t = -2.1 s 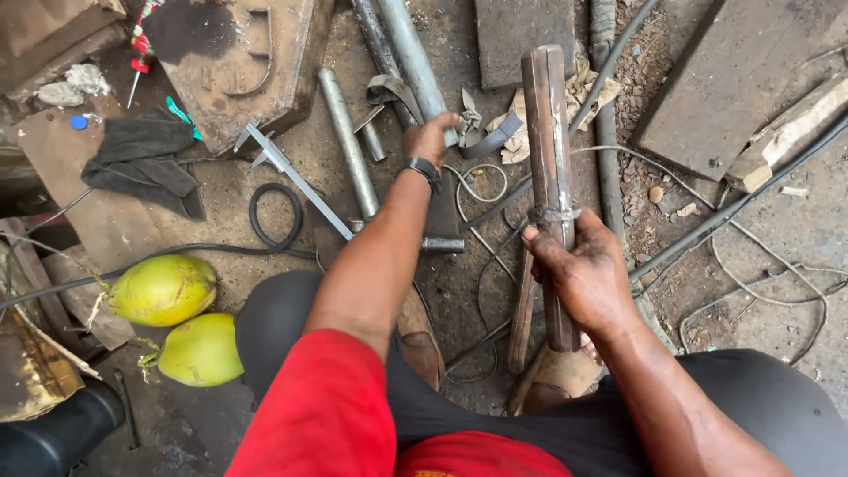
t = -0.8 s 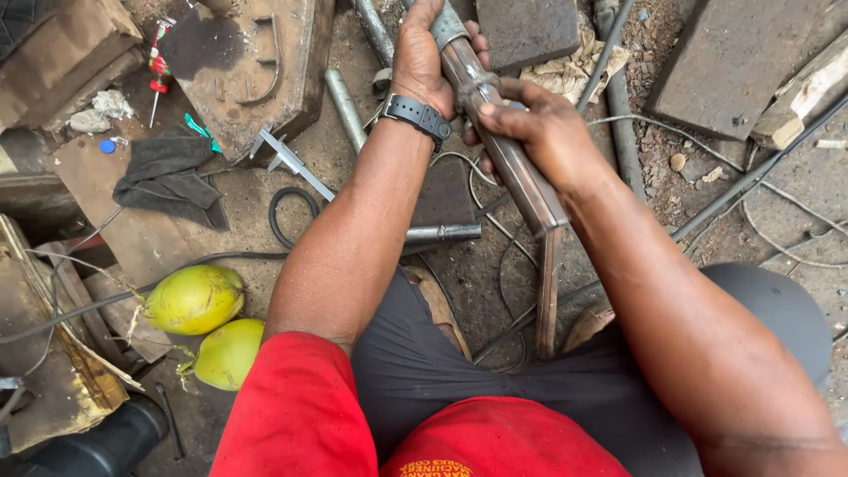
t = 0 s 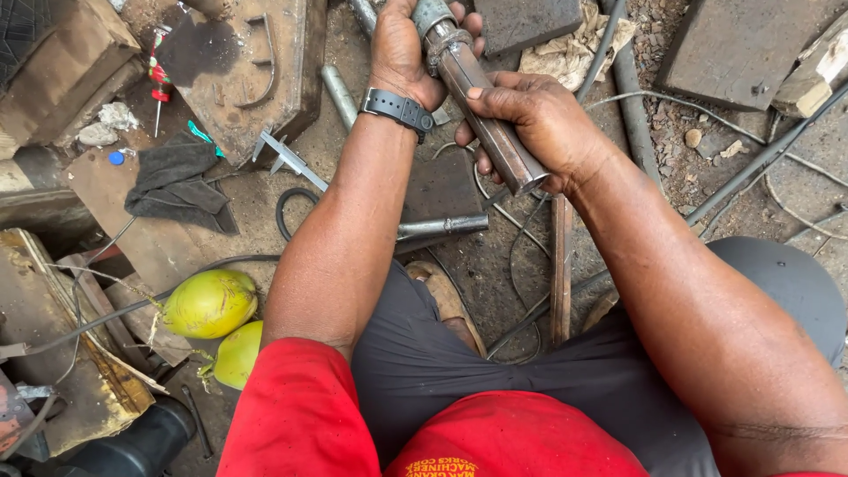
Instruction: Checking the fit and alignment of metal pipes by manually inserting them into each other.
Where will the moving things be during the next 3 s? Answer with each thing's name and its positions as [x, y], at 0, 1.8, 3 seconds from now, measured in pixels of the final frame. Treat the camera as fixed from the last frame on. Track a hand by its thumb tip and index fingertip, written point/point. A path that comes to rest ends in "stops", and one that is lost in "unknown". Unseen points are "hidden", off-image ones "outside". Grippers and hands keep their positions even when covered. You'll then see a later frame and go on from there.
long galvanized pipe: [431, 13] [441, 23] outside
rusty pipe with welded collar: [474, 93] [688, 80] [479, 128]
left hand: outside/[446, 0] outside outside
right hand: [472, 98]/[468, 101] [579, 110]/[636, 41] [524, 214]/[507, 172]

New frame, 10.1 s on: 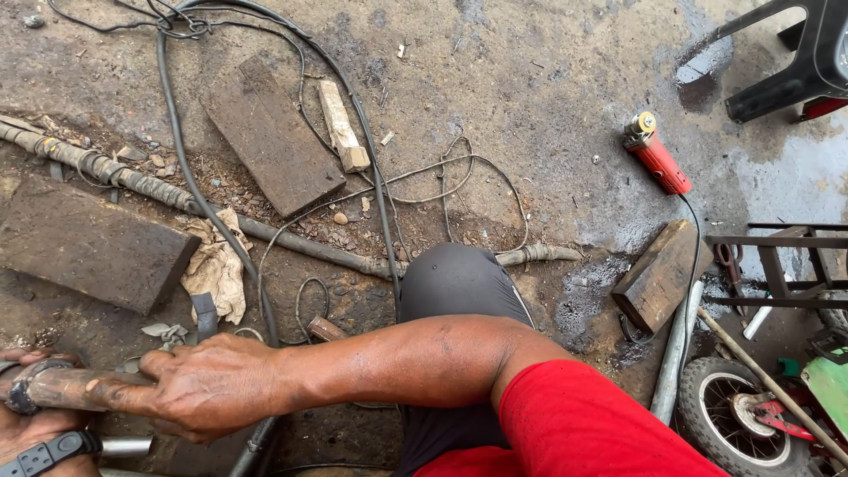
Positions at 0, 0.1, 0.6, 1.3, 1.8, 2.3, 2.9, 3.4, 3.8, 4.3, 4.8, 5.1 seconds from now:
long galvanized pipe: [5, 384] [4, 385] [5, 385] outside outside outside outside outside outside [4, 378] outside outside
left hand: [76, 408]/[74, 371] [77, 400]/[62, 368] [74, 398]/[28, 352] [69, 388]/[21, 357] outside outside outside outside outside/[3, 362] outside/[10, 361] [15, 340]/[38, 343] [11, 333]/[41, 335]
right hand: [153, 421]/[82, 391] [156, 420]/[82, 391] [141, 433]/[76, 393] [137, 434]/[68, 394] [135, 436]/[68, 396] [137, 435]/[68, 392] [134, 434]/[80, 380] [135, 439]/[86, 377] [126, 437]/[100, 376] [130, 428]/[111, 368] [143, 411]/[113, 363] [137, 369]/[155, 385]

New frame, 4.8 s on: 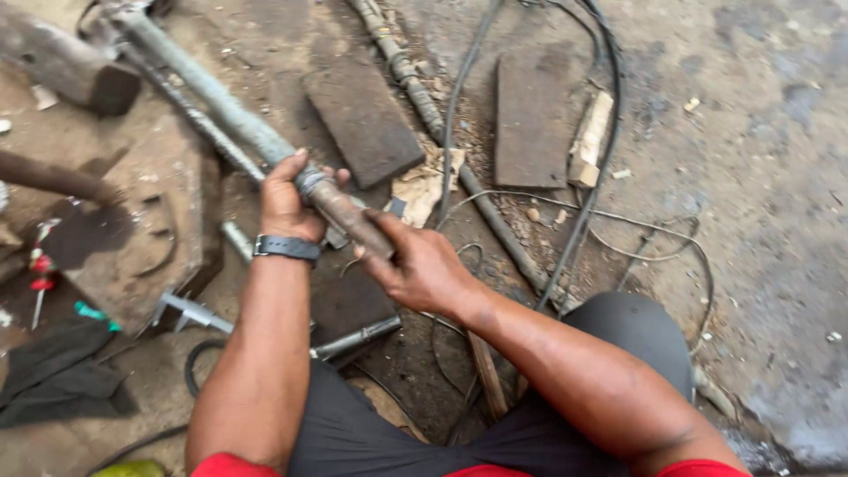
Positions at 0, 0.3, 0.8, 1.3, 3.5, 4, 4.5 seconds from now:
long galvanized pipe: [212, 95] [219, 98] [225, 99] [280, 140] hidden [294, 185] [303, 176]
rusty pipe with welded collar: [339, 209] [339, 209] [353, 209] [376, 215] [354, 216] stops
short steel pipe with tack-welded seam: [240, 242] [240, 242] [240, 242] [240, 242] [276, 295] [374, 227] [335, 261]
left hand: [306, 153]/[311, 163] [312, 147]/[319, 159] [322, 144]/[330, 154] [325, 145]/[324, 149] unknown
right hand: [361, 258]/[361, 211] [378, 227]/[374, 245] [400, 232]/[390, 239] [421, 282]/[420, 232] [317, 298]/[324, 303] [426, 280]/[432, 263] [420, 346]/[420, 322]

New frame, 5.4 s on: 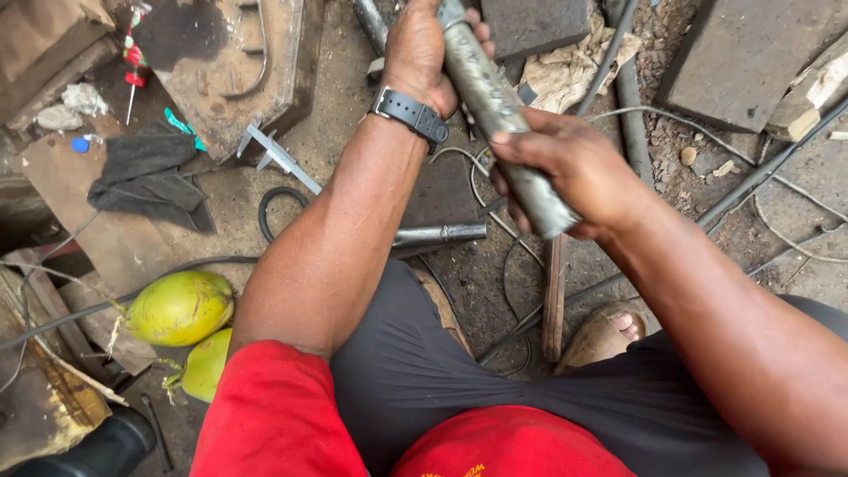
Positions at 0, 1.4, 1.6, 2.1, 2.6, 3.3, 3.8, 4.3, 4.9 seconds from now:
long galvanized pipe: [450, 12] [450, 3] outside outside outside outside outside outside outside
short steel pipe with tack-welded seam: [504, 126] [513, 121] [507, 105] [515, 109] [523, 120] [619, 196] [749, 171] [579, 133] [506, 182]
left hand: outside/[463, 11] outside outside outside outside outside outside unknown
right hand: [501, 151]/[483, 137] [567, 181]/[536, 201] [522, 182]/[541, 151] [530, 180]/[538, 157] [535, 204]/[566, 159] [715, 296]/[744, 270] outside/[846, 52] [539, 187]/[559, 159] [501, 132]/[463, 147]

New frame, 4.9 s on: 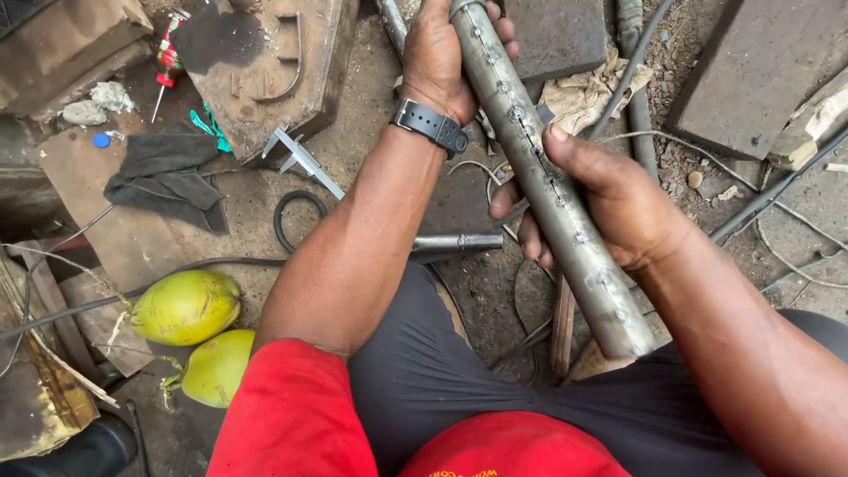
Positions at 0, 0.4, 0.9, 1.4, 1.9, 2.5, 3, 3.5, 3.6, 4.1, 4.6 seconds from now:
long galvanized pipe: [465, 5] [466, 11] [443, 4] [459, 16] [476, 10] [479, 15] [410, 40] outside stops
short steel pipe with tack-welded seam: [546, 183] [560, 182] [561, 196] [562, 184] [587, 176] [623, 193] [730, 113] [836, 170] hidden hidden hidden
left hand: outside outside/[485, 18] outside/[494, 35] [485, 16]/[508, 46] [509, 7]/[523, 42] [525, 2]/[529, 33] [466, 117]/[442, 135] outside unknown
right hand: [548, 134]/[504, 149] [534, 134]/[526, 141] [554, 162]/[524, 150] [580, 245]/[567, 165] [612, 248]/[596, 165] [694, 262]/[654, 241] [738, 276]/[717, 217] outside/[724, 369] outside unknown

